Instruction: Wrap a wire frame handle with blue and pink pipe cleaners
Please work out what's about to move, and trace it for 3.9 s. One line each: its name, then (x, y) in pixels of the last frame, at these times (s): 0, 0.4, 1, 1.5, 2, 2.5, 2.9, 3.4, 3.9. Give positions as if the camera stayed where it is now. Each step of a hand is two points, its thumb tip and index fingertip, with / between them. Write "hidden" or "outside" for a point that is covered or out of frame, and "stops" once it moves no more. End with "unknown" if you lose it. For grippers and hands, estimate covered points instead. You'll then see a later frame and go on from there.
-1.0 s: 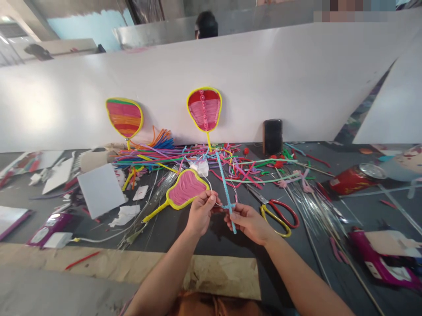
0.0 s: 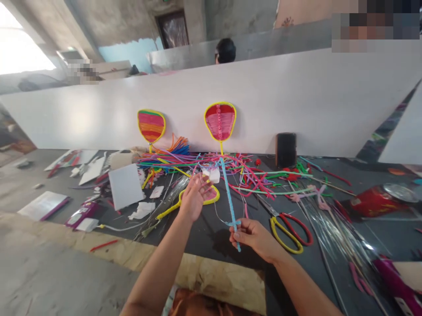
wire frame with blue-wrapped handle: (230, 204) (221, 220) (232, 239) (241, 245) (244, 257) (247, 259) (247, 254) (242, 255) (245, 253)
long hot-pink pipe cleaner: (243, 173) (243, 173) (248, 187) stops
left hand: (201, 179)/(203, 174) (216, 176)/(210, 181) (229, 196)/(236, 186) (243, 209)/(256, 209) (258, 223)/(253, 224) (257, 232)/(254, 232) (257, 217)/(260, 216) (240, 239)/(249, 228) (244, 244)/(256, 227)
right hand: (232, 234)/(230, 231) (230, 260)/(226, 250) (240, 234)/(239, 228) (246, 242)/(244, 235) (253, 250)/(249, 240) (257, 250)/(250, 249) (260, 244)/(257, 240) (252, 250)/(250, 248) (257, 245)/(255, 248)

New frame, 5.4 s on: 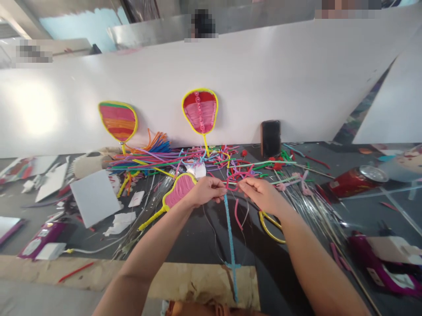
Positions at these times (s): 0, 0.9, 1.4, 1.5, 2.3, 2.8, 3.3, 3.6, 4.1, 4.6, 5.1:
wire frame with blue-wrapped handle: (230, 239) (227, 231) (224, 239) (223, 239) (218, 233) (218, 233) (216, 229) (217, 228) (216, 230) (224, 244) (219, 237)
short light-pink pipe cleaner piece: (237, 213) (237, 213) (237, 213) (237, 213) (237, 213) (258, 207) (251, 212) stops
left hand: (230, 191)/(224, 195) (227, 184)/(221, 187) (228, 193)/(222, 194) (226, 193)/(221, 194) (219, 192)/(214, 193) (217, 191)/(213, 191) (213, 187)/(209, 188) (212, 186)/(209, 186) (216, 188)/(212, 189) (227, 203)/(224, 198) (221, 197)/(220, 193)
right hand: (239, 184)/(238, 191) (238, 220)/(237, 216) (236, 227)/(234, 223) (242, 226)/(238, 221) (246, 221)/(249, 221) (272, 217)/(269, 215) (243, 254)/(235, 249) (228, 249)/(228, 251) (235, 246)/(235, 247) (233, 182)/(223, 175) (245, 179)/(243, 173)

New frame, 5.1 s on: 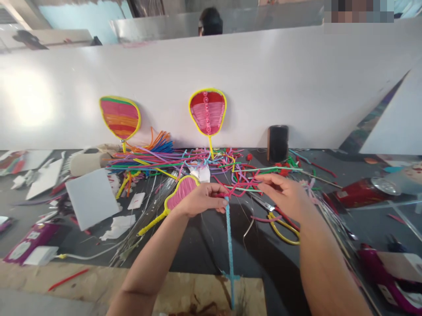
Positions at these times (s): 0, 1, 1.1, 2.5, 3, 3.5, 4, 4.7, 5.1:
wire frame with blue-wrapped handle: (230, 249) (240, 242) (235, 223) (215, 249) (214, 247) (219, 243) (233, 204) (227, 163) (229, 160)
long hot-pink pipe cleaner: (251, 183) (285, 234) (281, 226) (261, 238) (273, 235) (275, 226) (270, 175) (264, 204) (259, 215)
left hand: (232, 205)/(229, 199) (231, 196)/(226, 181) (217, 183)/(212, 172) (230, 203)/(229, 201) (233, 207)/(232, 206) (238, 205)/(237, 207) (240, 176)/(236, 178) (234, 208)/(246, 211) (235, 215)/(244, 216)
right hand: (256, 186)/(253, 179) (251, 193)/(248, 197) (260, 182)/(256, 188) (236, 195)/(235, 202) (239, 202)/(234, 202) (244, 197)/(239, 197) (282, 190)/(277, 176) (281, 200)/(251, 209) (245, 200)/(239, 214)

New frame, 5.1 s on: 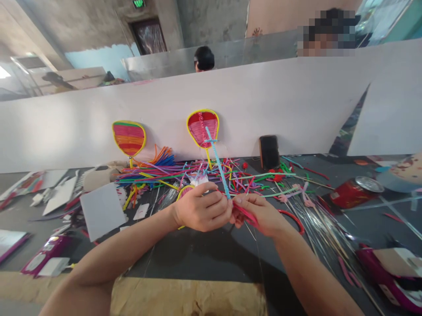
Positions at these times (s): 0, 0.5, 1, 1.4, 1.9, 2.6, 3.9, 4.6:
wire frame with blue-wrapped handle: (220, 167) (229, 163) (200, 171) (196, 173) (202, 175) (205, 157) (213, 221) (214, 220)
long hot-pink pipe cleaner: (247, 212) (245, 210) (230, 223) (227, 220) (228, 227) (210, 257) (253, 259) (239, 237)
left hand: (226, 214)/(235, 215) (200, 194)/(199, 183) (216, 210)/(214, 204) (211, 208)/(209, 204) (217, 209)/(214, 206) (216, 203)/(218, 197) (238, 206)/(236, 211) (234, 199)/(234, 206)
right hand: (234, 199)/(231, 213) (235, 197)/(235, 213) (221, 208)/(224, 221) (226, 209)/(223, 210) (218, 211)/(221, 212) (225, 200)/(228, 203) (238, 213)/(233, 218) (237, 194)/(240, 200)

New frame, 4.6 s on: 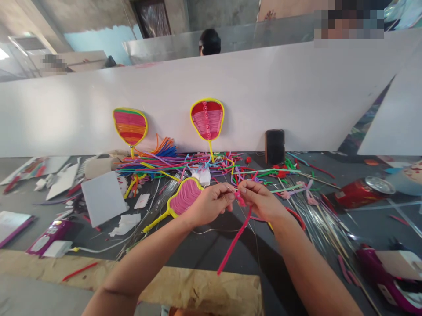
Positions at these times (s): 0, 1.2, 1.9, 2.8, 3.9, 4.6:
wire frame with blue-wrapped handle: (214, 213) (220, 222) (215, 221) (217, 221) (219, 227) (223, 226)
long hot-pink pipe cleaner: (240, 232) (285, 239) (238, 199) (256, 191) (256, 186) (260, 201)
left hand: (237, 193)/(236, 200) (247, 195)/(240, 205) (241, 193)/(236, 202) (240, 202)/(240, 187) (238, 200)/(237, 193) (235, 189)/(240, 193)
right hand: (240, 189)/(242, 194) (248, 200)/(241, 197) (241, 196)/(239, 198) (245, 196)/(239, 189) (242, 189)/(239, 190) (247, 181)/(245, 190)

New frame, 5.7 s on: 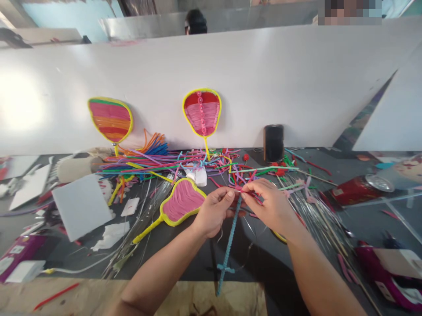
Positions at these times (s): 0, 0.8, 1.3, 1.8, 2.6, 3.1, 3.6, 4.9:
wire frame with blue-wrapped handle: (230, 241) (223, 237) (217, 243) (223, 235) (227, 240) (226, 245) (224, 246) (229, 251)
long hot-pink pipe cleaner: (253, 196) (241, 188) (230, 194) (233, 190) (222, 187) (218, 195) (217, 196) (227, 199)
left hand: (237, 191)/(239, 196) (233, 189)/(231, 196) (232, 189)/(230, 196) (226, 184)/(229, 191) (218, 179)/(218, 186) (216, 194)/(214, 196) (216, 191)/(215, 196) (218, 200)/(223, 203)
right hand: (245, 193)/(243, 195) (241, 194)/(241, 187) (229, 202)/(232, 201) (245, 195)/(243, 194) (225, 210)/(222, 209) (220, 210)/(215, 204) (215, 204)/(219, 201) (229, 202)/(229, 198)

